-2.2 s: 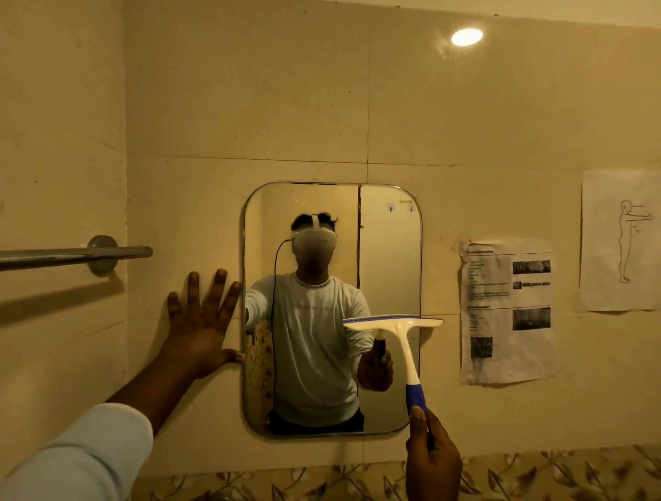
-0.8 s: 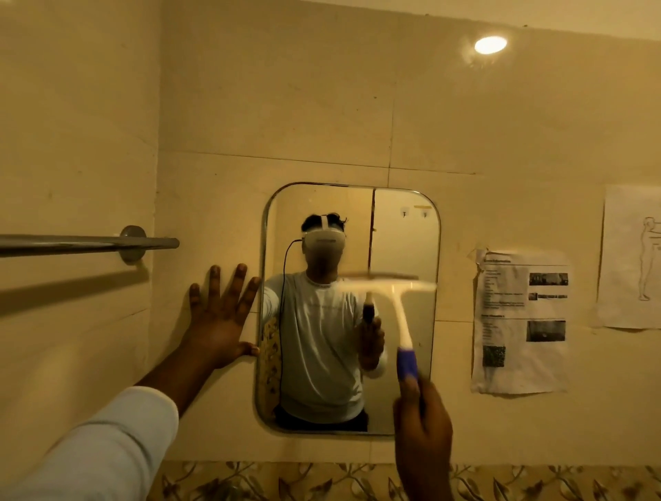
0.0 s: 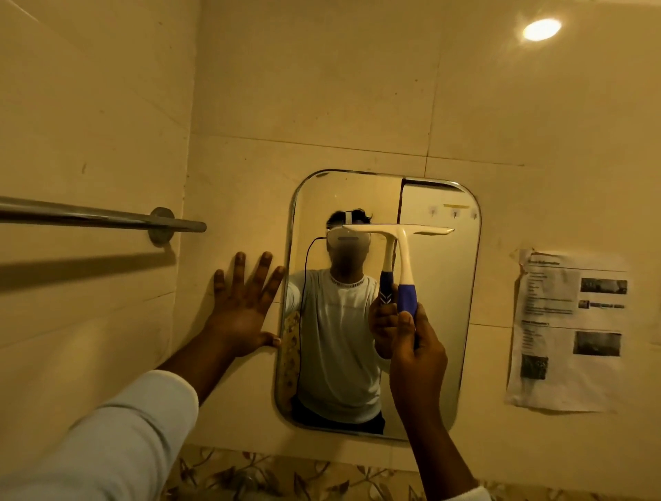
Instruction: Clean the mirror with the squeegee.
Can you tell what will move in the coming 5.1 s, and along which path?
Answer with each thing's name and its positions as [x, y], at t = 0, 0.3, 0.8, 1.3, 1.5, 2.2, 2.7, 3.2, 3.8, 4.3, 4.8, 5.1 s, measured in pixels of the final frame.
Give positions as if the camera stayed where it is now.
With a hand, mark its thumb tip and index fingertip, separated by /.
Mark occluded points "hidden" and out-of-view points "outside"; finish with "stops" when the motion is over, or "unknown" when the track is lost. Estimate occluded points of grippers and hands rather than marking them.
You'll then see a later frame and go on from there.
white squeegee with blue handle: [406, 262] [401, 307] [384, 303] [365, 299] [364, 217] [354, 294] [346, 378] [356, 333] [378, 215] [377, 263] [365, 362] [351, 455]
right hand: [406, 318]/[413, 301] [401, 361]/[410, 345] unknown

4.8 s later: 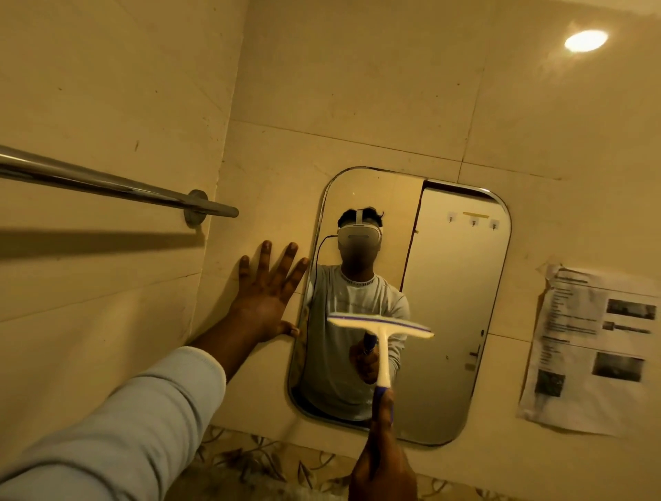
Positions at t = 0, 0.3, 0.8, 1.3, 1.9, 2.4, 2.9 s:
white squeegee with blue handle: [383, 359] [362, 449] [389, 199] [372, 251] [349, 366] hidden hidden
right hand: [368, 433]/[378, 393] [350, 495]/[357, 455] [372, 258]/[399, 225] [353, 315]/[377, 275] [332, 428]/[337, 401] unknown

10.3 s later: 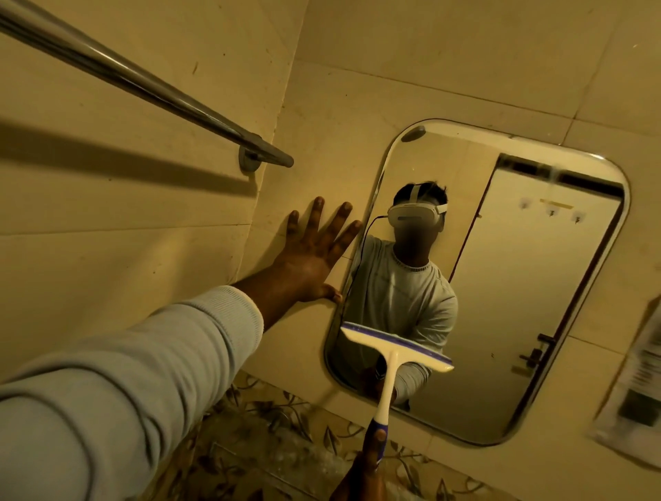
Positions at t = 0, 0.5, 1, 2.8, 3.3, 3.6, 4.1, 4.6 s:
white squeegee with blue handle: hidden hidden hidden [529, 357] [551, 298] [565, 260] [591, 191] [580, 259]

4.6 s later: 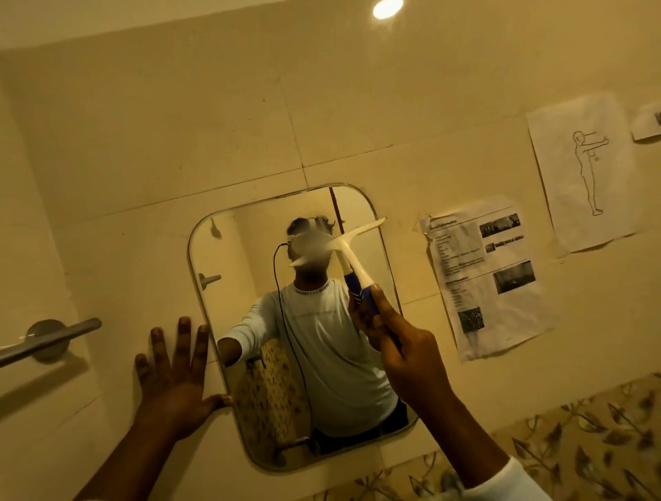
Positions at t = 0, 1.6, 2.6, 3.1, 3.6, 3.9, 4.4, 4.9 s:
white squeegee with blue handle: [354, 264] [292, 247] hidden hidden hidden [245, 240] [258, 327] hidden
right hand: [380, 326]/[378, 287] [307, 318]/[315, 274] unknown

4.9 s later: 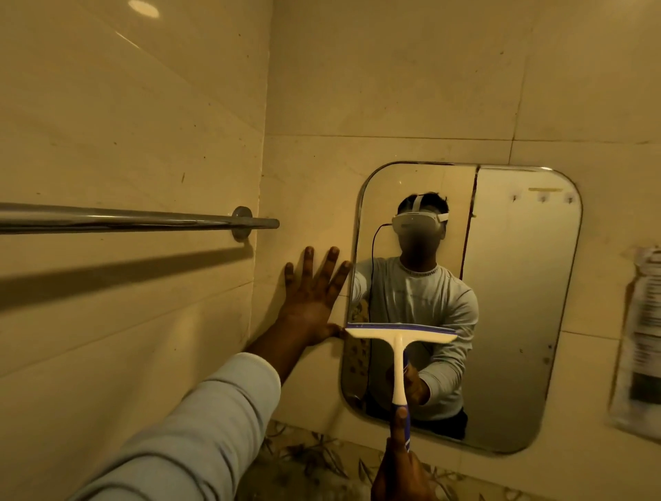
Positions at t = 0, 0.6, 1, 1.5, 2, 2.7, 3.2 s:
white squeegee with blue handle: hidden hidden hidden hidden [459, 191] [485, 204] [559, 298]

